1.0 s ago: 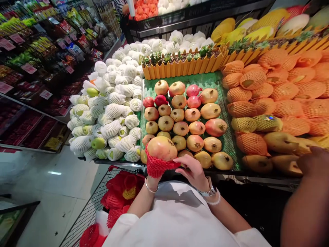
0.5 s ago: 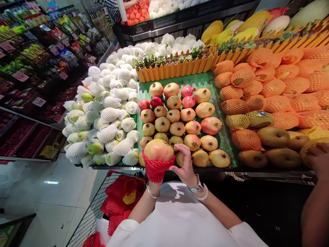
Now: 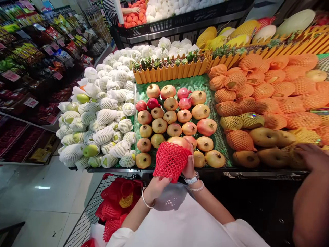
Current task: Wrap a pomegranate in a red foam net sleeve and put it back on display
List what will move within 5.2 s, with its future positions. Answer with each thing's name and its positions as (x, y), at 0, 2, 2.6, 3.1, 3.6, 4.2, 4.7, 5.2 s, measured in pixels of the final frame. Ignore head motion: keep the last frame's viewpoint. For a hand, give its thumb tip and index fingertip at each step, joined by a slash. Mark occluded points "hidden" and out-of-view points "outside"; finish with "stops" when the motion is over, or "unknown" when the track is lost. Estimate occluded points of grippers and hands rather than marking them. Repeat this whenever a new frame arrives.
large yellow-pink pomegranate: (176, 152) (167, 167) (174, 175) (168, 162) (168, 156) (165, 158) (164, 159) (162, 163)
red foam net sleeve: (170, 162) (167, 165) (173, 173) (168, 162) (167, 155) (165, 156) (163, 159) (162, 162)
left hand: (170, 174)/(170, 178) (148, 162)/(155, 154) (162, 161)/(164, 161) (154, 157)/(163, 154) (151, 152)/(153, 155) (151, 154)/(153, 155) (147, 156)/(148, 158) (158, 180)/(145, 152)
right hand: (190, 156)/(181, 144) (173, 145)/(175, 153) (169, 154)/(180, 156) (173, 144)/(172, 145) (183, 151)/(169, 149) unknown

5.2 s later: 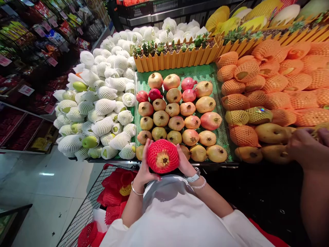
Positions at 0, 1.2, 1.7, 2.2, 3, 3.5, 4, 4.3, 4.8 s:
large yellow-pink pomegranate: (162, 157) (150, 150) (154, 165) (164, 161) (160, 153) stops
red foam net sleeve: (162, 156) (151, 152) (154, 166) (163, 162) (160, 152) stops
red foam net sleeve: hidden hidden hidden hidden hidden (111, 186) (114, 181) (115, 180) (161, 175)
left hand: (159, 173)/(145, 145) (148, 164)/(141, 152) (152, 181)/(143, 159) (160, 179)/(155, 151) (154, 158)/(158, 144) (104, 185)/(103, 183) (115, 179)/(115, 180) (94, 186)/(94, 185) (150, 172)/(151, 166)
right hand: (171, 151)/(163, 143) (161, 157)/(163, 148) (163, 191)/(163, 151) (163, 177)/(170, 149) (163, 162)/(162, 145) (161, 167)/(164, 152) (165, 174)/(159, 169) (166, 172)/(160, 170) (178, 173)/(176, 171)

